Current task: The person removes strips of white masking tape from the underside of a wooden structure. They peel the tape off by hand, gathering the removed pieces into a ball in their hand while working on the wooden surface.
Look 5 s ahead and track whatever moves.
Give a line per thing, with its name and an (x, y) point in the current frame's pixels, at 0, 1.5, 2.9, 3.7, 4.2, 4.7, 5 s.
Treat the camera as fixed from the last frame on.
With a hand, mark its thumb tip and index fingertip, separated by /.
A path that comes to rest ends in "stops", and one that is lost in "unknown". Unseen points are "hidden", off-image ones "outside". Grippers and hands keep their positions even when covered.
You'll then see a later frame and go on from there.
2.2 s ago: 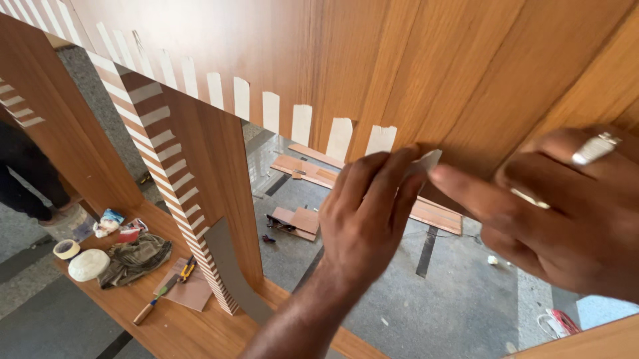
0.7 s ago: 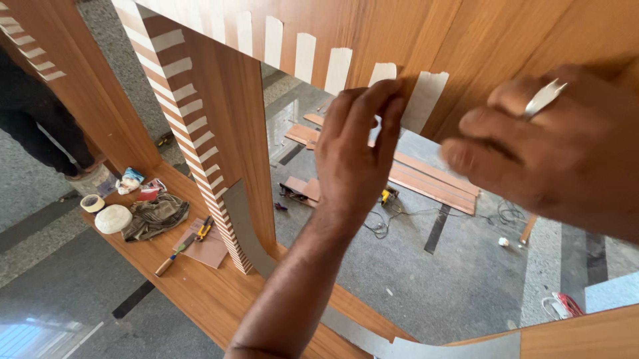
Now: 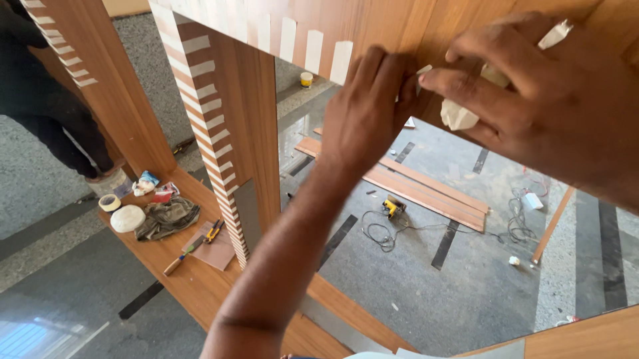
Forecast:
crumpled ball of masking tape: (464, 110) (384, 143) (351, 143) (373, 146) (332, 141) (341, 130) (320, 131)
white masking tape strip: (341, 62) hidden hidden (319, 72) (309, 98) hidden hidden
white masking tape strip: (313, 51) (313, 51) (313, 51) (313, 51) (313, 51) (268, 35) (273, 36)
left hand: (419, 79)/(411, 66) (375, 66)/(387, 41) (334, 73)/(329, 71) (309, 66)/(310, 57) (298, 111)/(300, 102) (276, 54)/(281, 43) (282, 45)/(282, 35)
right hand: (454, 129)/(437, 79) (364, 117)/(353, 113) (338, 112)/(328, 129) (366, 109)/(362, 120) (315, 103)/(302, 104) (335, 105)/(333, 111) (310, 107)/(305, 106)

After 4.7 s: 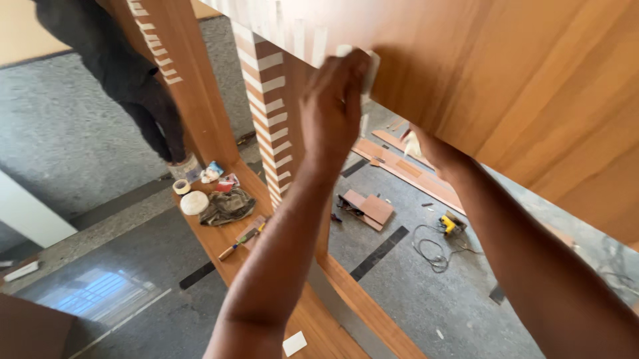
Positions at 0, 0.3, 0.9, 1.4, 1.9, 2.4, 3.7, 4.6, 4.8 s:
crumpled ball of masking tape: (412, 145) (391, 147) (392, 133) (382, 127) (417, 120) (377, 129) (375, 125) (356, 118) (374, 98)
white masking tape strip: (370, 73) (377, 68) (381, 62) (365, 110) hidden hidden hidden hidden hidden
white masking tape strip: (343, 51) (343, 51) (343, 51) (343, 51) (363, 54) (363, 53) hidden hidden hidden
white masking tape strip: (319, 46) (319, 46) (319, 46) (319, 46) (319, 46) (319, 46) (331, 11) (316, 65) hidden
left hand: (359, 67)/(367, 55) (367, 57)/(368, 46) (384, 49)/(378, 41) (346, 120)/(358, 100) (357, 42)/(356, 28) (361, 41)/(357, 39) (352, 48)/(358, 40) (318, 103)/(317, 98) (319, 50)/(321, 39)
right hand: (410, 117)/(406, 123) (385, 121)/(379, 119) (381, 92)/(383, 107) (375, 90)/(367, 90) (413, 86)/(413, 84) (367, 95)/(362, 101) (365, 105)/(363, 110) (352, 89)/(350, 86) (376, 74)/(377, 68)

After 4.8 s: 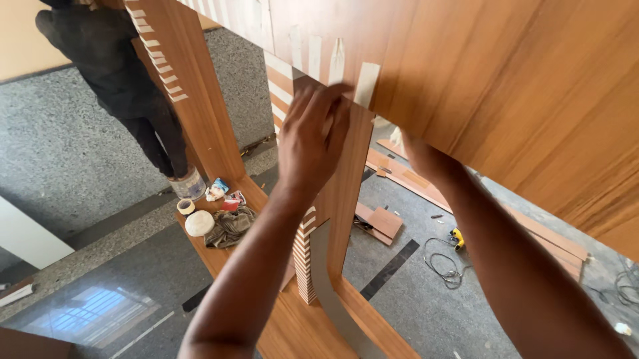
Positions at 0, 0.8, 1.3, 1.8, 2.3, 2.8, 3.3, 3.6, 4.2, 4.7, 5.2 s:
crumpled ball of masking tape: (397, 140) (404, 163) (402, 132) (388, 149) (361, 144) (359, 138) (357, 132) (347, 128) (375, 137) (351, 121) (354, 115)
white masking tape strip: (366, 84) (388, 90) hidden hidden hidden hidden hidden hidden hidden hidden hidden
white masking tape strip: (336, 62) (336, 62) (349, 75) (355, 85) (329, 117) hidden hidden hidden hidden hidden hidden
white masking tape strip: (315, 57) (315, 57) (315, 57) (315, 57) (315, 57) (316, 54) (329, 68) (328, 106) hidden hidden hidden
white masking tape strip: (297, 48) (297, 48) (297, 48) (297, 48) (297, 48) hidden hidden hidden (307, 47) (329, 87) hidden
left hand: (347, 102)/(349, 90) (373, 92)/(377, 85) (351, 71)/(355, 57) (361, 52)/(360, 46) (326, 130)/(328, 122) (313, 47)/(314, 39) (324, 55)/(316, 54) (310, 100)/(311, 101) (305, 37)/(305, 34) (322, 73)/(313, 72) (310, 94)/(314, 87)
right hand: (400, 115)/(400, 107) (396, 134)/(388, 135) (399, 106)/(401, 98) (381, 126)/(384, 126) (353, 107)/(334, 100) (408, 92)/(413, 75) (343, 93)/(342, 110) (338, 89)/(328, 97) (368, 93)/(366, 116) (340, 92)/(328, 94) (342, 88)/(341, 89)

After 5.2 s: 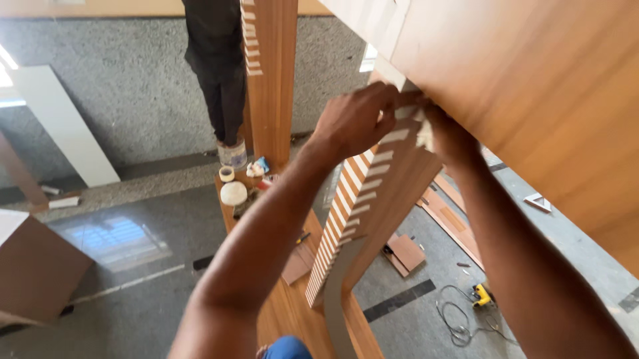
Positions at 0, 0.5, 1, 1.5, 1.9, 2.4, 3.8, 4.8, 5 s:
crumpled ball of masking tape: (424, 133) (480, 161) (392, 196) (408, 158) (416, 149) (417, 143) (395, 136) (384, 140) (389, 140)
white masking tape strip: hidden (390, 27) (377, 55) (379, 63) (364, 74) (345, 89) (341, 88) hidden hidden
left hand: (388, 98)/(393, 93) (386, 15)/(391, 5) (366, 62)/(368, 51) (369, 75)/(365, 75) (344, 99)/(334, 112) (350, 96)/(356, 73) (351, 82)/(360, 88) (356, 88)/(366, 77) (352, 120)/(362, 106)
right hand: (422, 101)/(420, 102) (491, 122)/(497, 109) (405, 171)/(404, 163) (435, 118)/(423, 135) (439, 121)/(435, 114) (440, 104)/(445, 105) (373, 127)/(395, 105) (371, 125)/(373, 111) (373, 129)/(382, 101)

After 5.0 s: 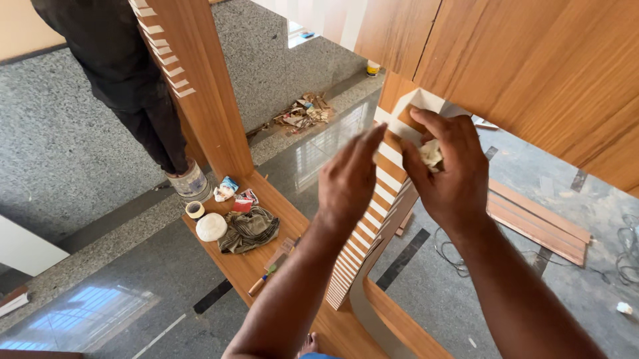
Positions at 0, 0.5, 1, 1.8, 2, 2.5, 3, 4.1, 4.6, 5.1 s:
crumpled ball of masking tape: (430, 154) (440, 205) (527, 216) (438, 190) (414, 192) (550, 212) (477, 221) (439, 226) (387, 245) (490, 264)
white masking tape strip: (419, 99) (447, 137) (526, 166) hidden hidden hidden hidden hidden hidden hidden
white masking tape strip: (399, 127) (399, 127) (399, 127) (406, 131) (428, 152) (494, 150) hidden hidden hidden hidden
left hand: (368, 136)/(377, 121) (424, 213)/(434, 184) (378, 93)/(388, 83) (366, 143)/(377, 135) (378, 188)/(393, 176) (387, 119)/(402, 112) (378, 143)/(387, 135) (375, 185)/(380, 178) (387, 259)/(391, 230) (390, 123)/(419, 123)
right hand: (403, 145)/(412, 115) (432, 195)/(449, 177) (557, 180)/(560, 178) (426, 177)/(429, 148) (419, 192)/(417, 169) (611, 179)/(587, 194) (477, 190)/(483, 202) (427, 221)/(419, 202) (393, 265)/(382, 217) (532, 230)/(519, 235)

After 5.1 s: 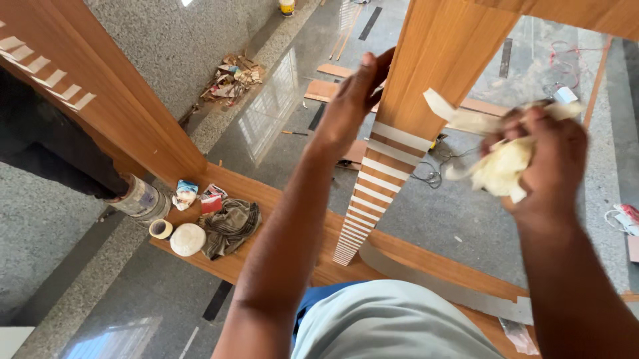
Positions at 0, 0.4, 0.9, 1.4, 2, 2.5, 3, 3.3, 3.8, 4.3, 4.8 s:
crumpled ball of masking tape: (502, 168) (515, 183) (488, 189) (396, 173) (394, 178) (445, 207) (483, 202) (459, 210) (437, 213) (420, 216) (486, 186)
left hand: (363, 60)/(387, 51) (367, 86)/(377, 83) (374, 108)/(375, 108) (336, 172)/(350, 176) (373, 178)/(379, 159) (361, 104)/(375, 95) (350, 129)/(369, 133) (365, 127)/(378, 124) (361, 140)/(362, 138) (343, 157)/(352, 154) (352, 144)/(363, 149)
right hand: (533, 120)/(522, 130) (558, 135)/(541, 149) (533, 135)/(511, 141) (380, 180)/(376, 138) (383, 185)/(374, 149) (452, 173)/(443, 179) (497, 165)/(494, 153) (463, 171)/(455, 164) (432, 179)/(425, 163) (404, 202)/(409, 207) (528, 147)/(518, 154)

